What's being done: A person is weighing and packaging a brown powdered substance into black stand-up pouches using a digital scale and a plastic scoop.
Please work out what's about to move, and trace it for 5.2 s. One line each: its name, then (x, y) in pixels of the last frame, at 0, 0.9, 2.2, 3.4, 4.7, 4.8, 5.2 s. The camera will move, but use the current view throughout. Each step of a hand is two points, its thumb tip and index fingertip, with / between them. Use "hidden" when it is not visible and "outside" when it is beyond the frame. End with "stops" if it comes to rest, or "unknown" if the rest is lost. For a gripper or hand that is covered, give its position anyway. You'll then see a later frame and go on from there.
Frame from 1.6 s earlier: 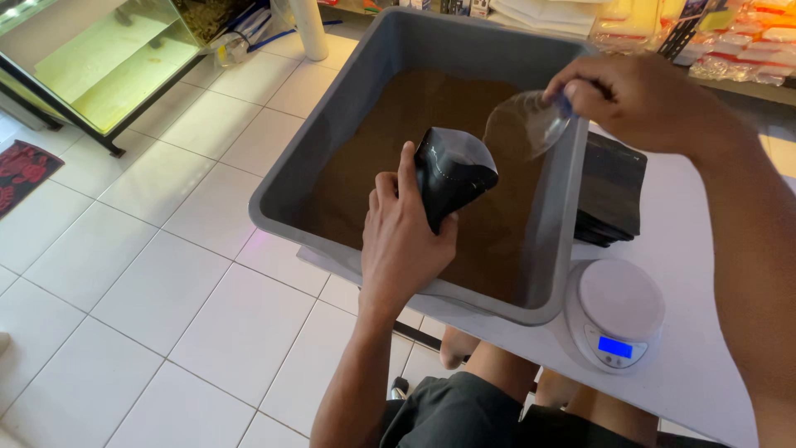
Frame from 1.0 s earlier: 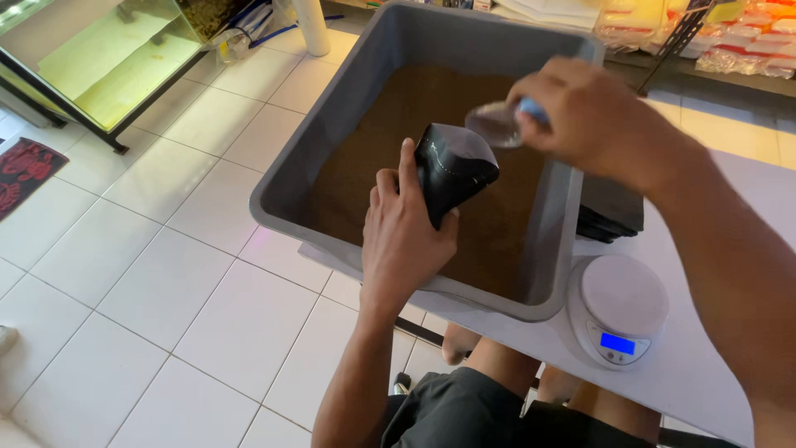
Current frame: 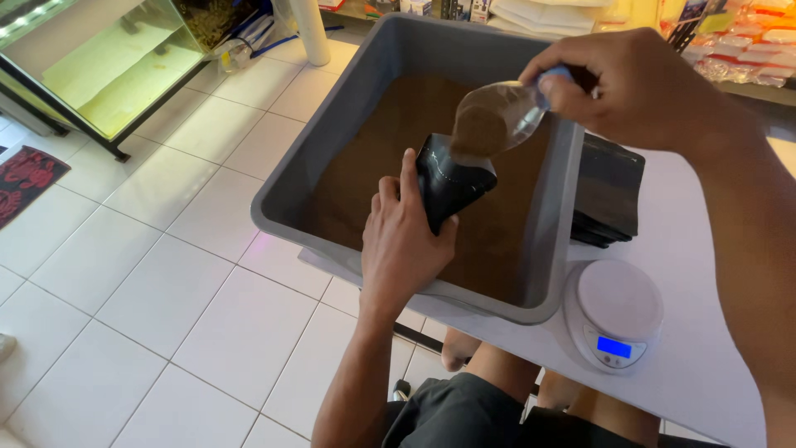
black stand-up pouch: (450, 182) (446, 181) (470, 163) (658, 279) (665, 273) (667, 273) (638, 268)
clear plastic bottle scoop with blue cap: (502, 116) (494, 221) (473, 259) stops
left hand: (453, 220)/(406, 152) (448, 220)/(398, 151) (490, 193)/(417, 120) (618, 271)/(619, 238) (626, 271)/(628, 257) (629, 268)/(628, 263) (589, 275)/(599, 281)
right hand: (552, 83)/(529, 84) (491, 200)/(491, 208) (513, 210)/(497, 200) (682, 310)/(690, 293) (688, 311)/(686, 304) (680, 306)/(681, 305) (645, 348)/(748, 313)

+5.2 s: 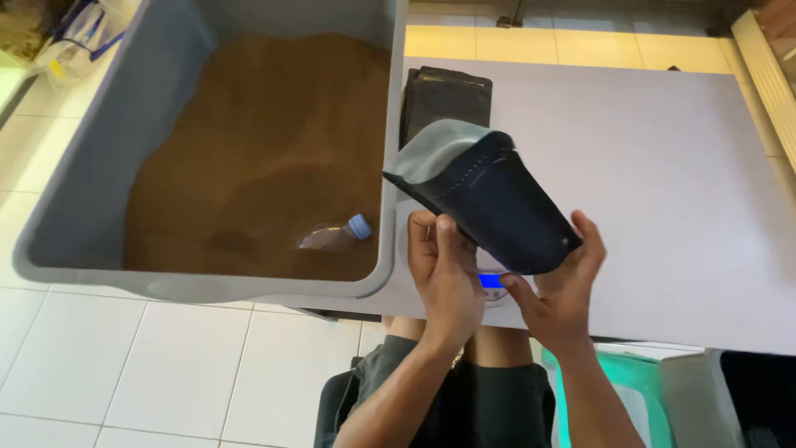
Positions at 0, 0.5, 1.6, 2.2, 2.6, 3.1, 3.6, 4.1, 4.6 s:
black stand-up pouch: (488, 199) (462, 196) (450, 193) (490, 193) (526, 206) (519, 209) (519, 209) (522, 207) (475, 203)
left hand: (441, 221)/(450, 225) (432, 236)/(418, 192) (426, 238)/(411, 195) (444, 216)/(450, 190) (470, 220)/(469, 183) (408, 232)/(415, 207) (422, 232)/(423, 206) (466, 235)/(463, 211) (441, 226)/(439, 227)
right hand: (506, 278)/(582, 217) (520, 252)/(585, 167) (510, 242)/(563, 157) (484, 264)/(525, 213) (495, 264)/(538, 207) (556, 238)/(545, 212) (550, 239)/(545, 217) (538, 240)/(536, 239) (491, 284)/(557, 224)

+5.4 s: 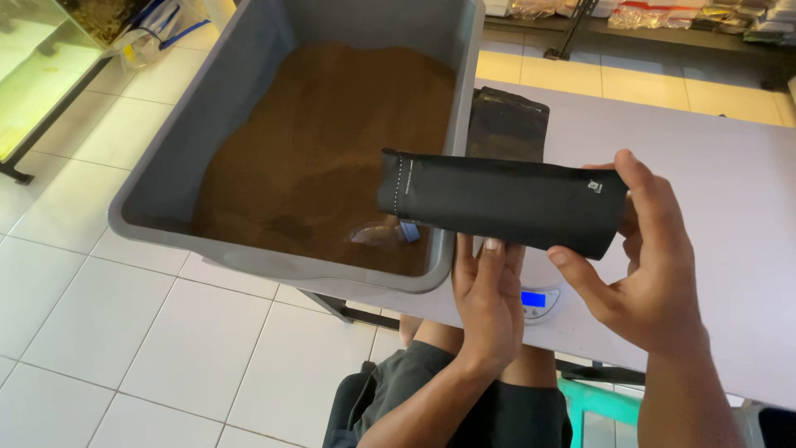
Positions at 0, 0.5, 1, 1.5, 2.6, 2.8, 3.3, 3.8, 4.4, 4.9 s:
black stand-up pouch: (501, 202) (495, 201) (494, 196) (506, 194) (566, 225) (566, 225) (566, 225) (566, 225) (547, 205) (517, 198)
left hand: (494, 241)/(478, 201) (495, 240)/(479, 204) (493, 244)/(475, 207) (489, 241)/(489, 213) (480, 241)/(480, 215) (483, 241)/(483, 219) (483, 242)/(484, 222) (504, 244)/(501, 219) (499, 230)/(501, 232) (491, 242)/(477, 201)
right hand: (559, 249)/(626, 156) (556, 247)/(610, 147) (557, 256)/(606, 171) (534, 276)/(584, 225) (586, 269)/(595, 241) (585, 268)/(590, 244) (579, 272)/(584, 252) (576, 269)/(580, 253) (576, 276)/(610, 243) (552, 276)/(645, 217)

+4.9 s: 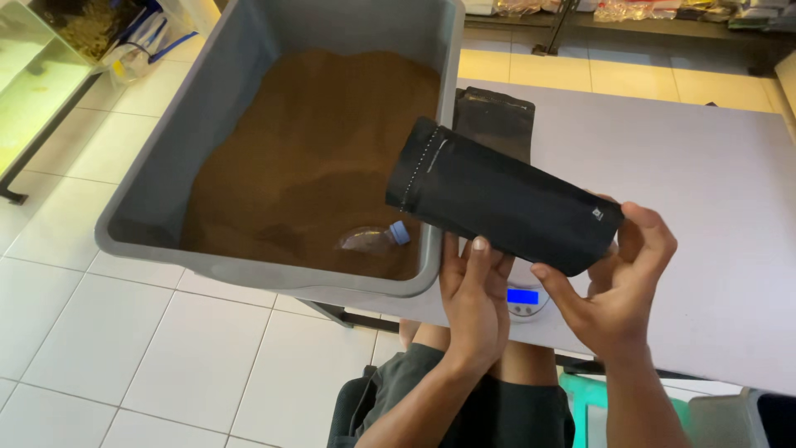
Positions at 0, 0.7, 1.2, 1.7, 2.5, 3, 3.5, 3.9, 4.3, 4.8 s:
black stand-up pouch: (501, 198) (490, 197) (488, 200) (484, 195) (558, 214) (555, 214) (555, 214) (555, 214) (554, 212) (651, 249)
left hand: (478, 242)/(463, 202) (491, 245)/(465, 197) (492, 248)/(463, 201) (479, 245)/(459, 208) (515, 235)/(505, 190) (458, 227)/(464, 201) (461, 229)/(465, 202) (477, 233)/(472, 204) (506, 240)/(500, 210) (592, 247)/(598, 243)
right hand: (540, 273)/(627, 211) (545, 254)/(610, 162) (546, 253)/(604, 160) (552, 265)/(598, 205) (544, 260)/(576, 224) (600, 253)/(589, 224) (595, 248)/(586, 224) (573, 252)/(582, 231) (573, 244)/(575, 233) (661, 279)/(664, 279)

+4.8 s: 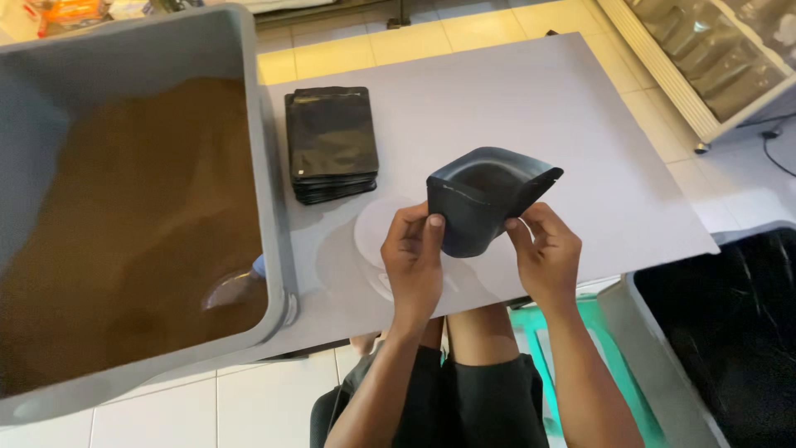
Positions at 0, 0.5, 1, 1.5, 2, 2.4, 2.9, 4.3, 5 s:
black stand-up pouch: (483, 199) (542, 213) (541, 235) (543, 230) (547, 229) (545, 230) (544, 233) (545, 238) (591, 244)
left hand: (433, 217)/(437, 211) (496, 220)/(500, 212) (502, 211)/(509, 207) (536, 218)/(524, 210) (562, 220)/(557, 199) (562, 217)/(563, 201) (554, 219)/(553, 205) (555, 227)/(564, 214) (585, 225)/(593, 216)
right hand: (505, 220)/(507, 219) (560, 235)/(559, 228) (580, 223)/(580, 222) (550, 221)/(566, 212) (556, 214)/(571, 200) (553, 210)/(568, 207) (565, 212)/(577, 213) (565, 225)/(575, 221) (612, 226)/(620, 225)

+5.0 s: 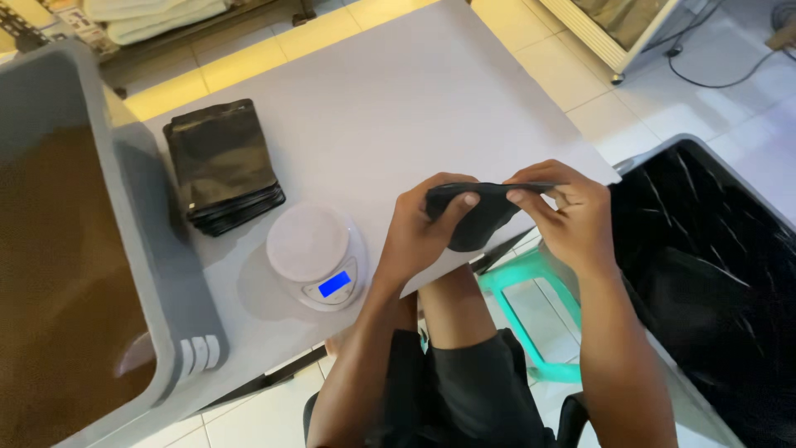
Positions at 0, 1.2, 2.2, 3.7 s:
black stand-up pouch: (485, 212) outside (767, 331) (776, 354)
left hand: (474, 195)/(480, 184) outside (738, 362)/(702, 316) (782, 342)/(787, 328)
right hand: (503, 189)/(510, 186) outside outside outside

